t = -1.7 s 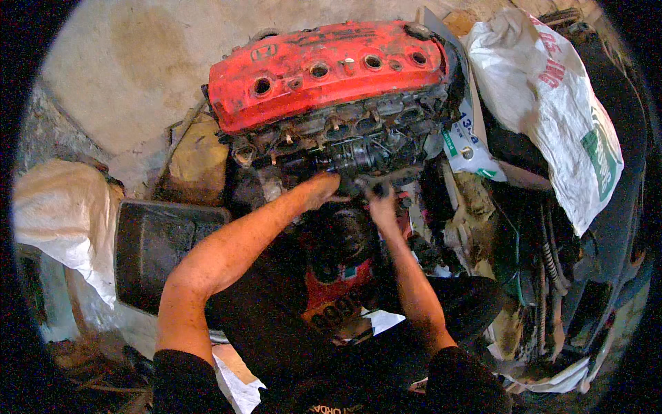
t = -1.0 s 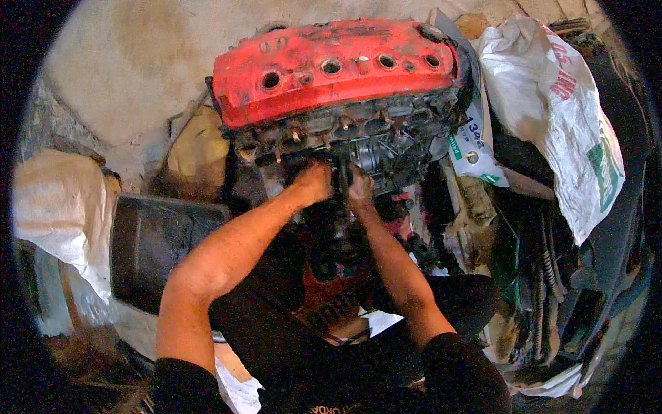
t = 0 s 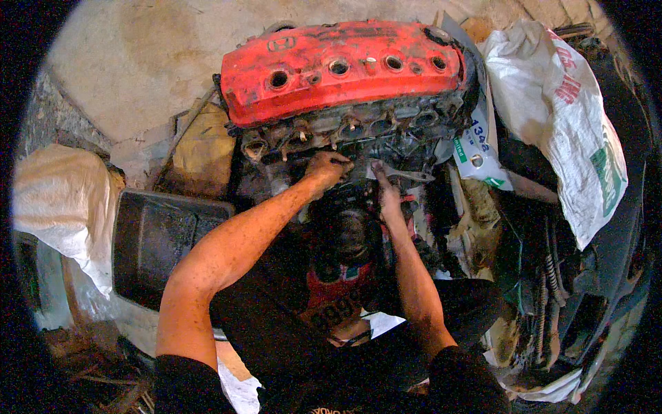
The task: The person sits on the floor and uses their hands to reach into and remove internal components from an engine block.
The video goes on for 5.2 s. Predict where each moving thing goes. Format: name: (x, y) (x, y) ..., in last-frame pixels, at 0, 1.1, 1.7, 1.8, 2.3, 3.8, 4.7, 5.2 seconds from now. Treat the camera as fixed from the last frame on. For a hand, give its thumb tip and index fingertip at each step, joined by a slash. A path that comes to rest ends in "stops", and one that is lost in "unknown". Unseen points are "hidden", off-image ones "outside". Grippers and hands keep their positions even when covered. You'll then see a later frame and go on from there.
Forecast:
dark-bristled cleaning brush: (391, 174) (376, 180) (353, 166) (351, 166) (353, 171) (365, 159) (388, 156) (369, 155)
left hand: (353, 166)/(349, 166) (337, 153)/(342, 162) (323, 149)/(338, 161) (330, 156)/(338, 165) (320, 196)/(320, 190) (317, 197)/(316, 191) (321, 194)/(319, 189) (321, 191)/(319, 187)
right hand: (379, 170)/(377, 171) (356, 184)/(365, 171) (349, 171)/(356, 158) (349, 170)/(357, 158) (360, 173)/(356, 164) (371, 168)/(361, 155) (372, 168)/(384, 163) (362, 163)/(375, 156)

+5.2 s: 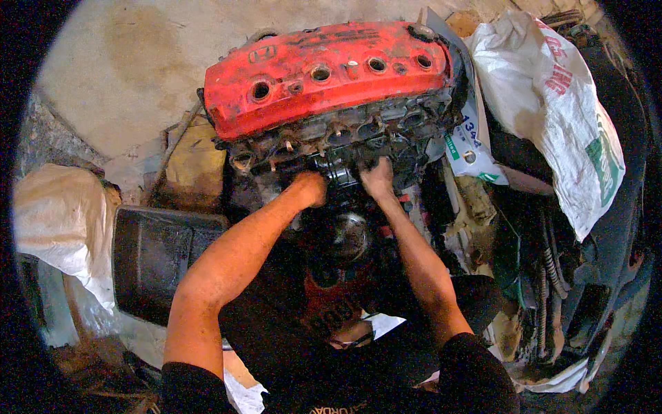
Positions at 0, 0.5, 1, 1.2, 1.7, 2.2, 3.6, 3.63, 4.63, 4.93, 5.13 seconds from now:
dark-bristled cleaning brush: (367, 158) (367, 158) (365, 159) (372, 164) (382, 159) (374, 156) (375, 161) (370, 165) (375, 158) (371, 157) (355, 172)
right hand: (360, 167)/(373, 159) (360, 167)/(370, 156) (366, 169)/(365, 156) (366, 176)/(367, 168) (373, 173)/(372, 161) (368, 171)/(371, 165) (364, 171)/(368, 158) (365, 172)/(368, 160) (360, 165)/(375, 157) (360, 165)/(370, 160) (346, 179)/(360, 172)

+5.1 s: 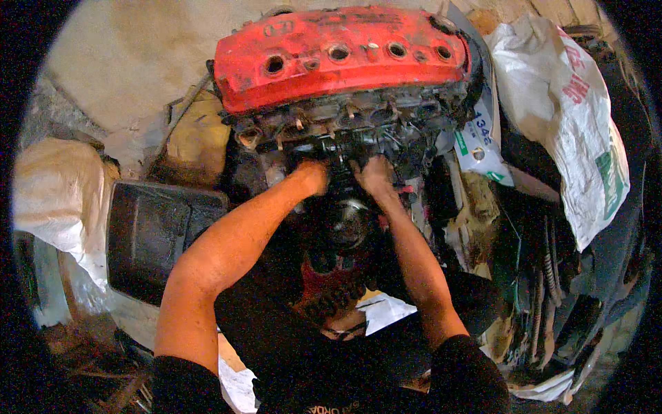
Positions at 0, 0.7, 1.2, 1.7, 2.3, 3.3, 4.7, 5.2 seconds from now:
dark-bristled cleaning brush: (361, 157) (359, 149) (363, 151) (366, 161) (361, 171) (367, 165) (355, 161) (356, 149)
left hand: (321, 182)/(322, 177) (320, 189)/(325, 178) (327, 186)/(330, 182) (335, 181)/(339, 174) (324, 185)/(325, 180) (331, 184)/(333, 177) unknown
right hand: (351, 163)/(366, 157) (349, 157)/(358, 148) (358, 154)/(367, 146) (360, 163)/(368, 155) (353, 168)/(362, 156) (372, 171)/(378, 158) (352, 166)/(362, 148) (358, 156)/(364, 146)

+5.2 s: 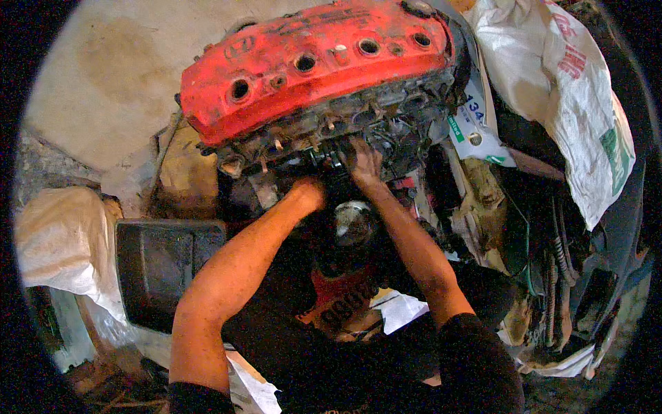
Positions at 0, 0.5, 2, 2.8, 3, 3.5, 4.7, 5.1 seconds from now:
dark-bristled cleaning brush: (346, 153) (356, 173) (382, 158) (422, 170) (418, 169) (389, 173) (366, 157) (335, 179)
right hand: (350, 159)/(354, 149) (356, 172)/(360, 154) (366, 173)/(377, 172) (405, 177)/(410, 160) (400, 178)/(403, 161) (396, 164)/(381, 172) (367, 176)/(371, 166) (351, 174)/(359, 159)

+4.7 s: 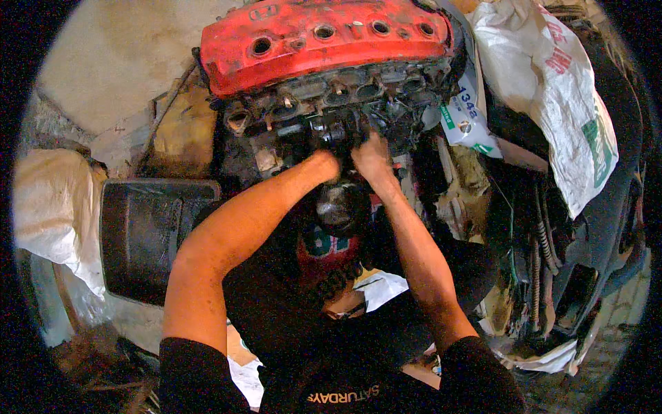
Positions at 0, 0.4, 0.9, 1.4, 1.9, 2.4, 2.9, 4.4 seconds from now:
dark-bristled cleaning brush: (359, 132) (328, 151) (326, 151) (341, 158) (346, 146) (346, 143) hidden hidden
left hand: (322, 177)/(325, 172) (313, 155)/(322, 138) (314, 170)/(327, 143) (320, 167)/(329, 146) (311, 169)/(318, 153) (305, 157)/(311, 147) (340, 184)/(345, 174) (307, 218)/(305, 205)
right hand: (359, 150)/(362, 141) (343, 147)/(352, 133) (335, 155)/(347, 138) (351, 163)/(356, 149) (350, 156)/(358, 144) (356, 149)/(358, 145) (373, 211)/(373, 195) (348, 209)/(349, 199)

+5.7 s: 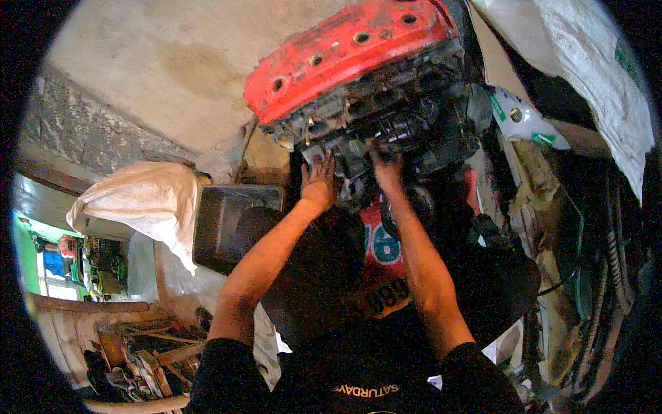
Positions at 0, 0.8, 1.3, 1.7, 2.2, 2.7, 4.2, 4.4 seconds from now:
dark-bristled cleaning brush: (381, 148) (329, 152) (336, 155) (346, 148) (350, 149) (349, 149) (357, 164) (364, 161)
left hand: (338, 184)/(331, 158) (323, 169)/(316, 170) (325, 171)/(313, 166) (330, 168)/(320, 164) (330, 167)/(318, 166) (329, 165)/(321, 165) (336, 172)/(312, 159) (341, 174)/(319, 158)
right hand: (370, 155)/(375, 146) (331, 167)/(331, 157) (343, 169)/(336, 160) (351, 155)/(347, 144) (344, 160)/(348, 150) (346, 153)/(348, 143) (353, 169)/(354, 157) (355, 167)/(365, 160)

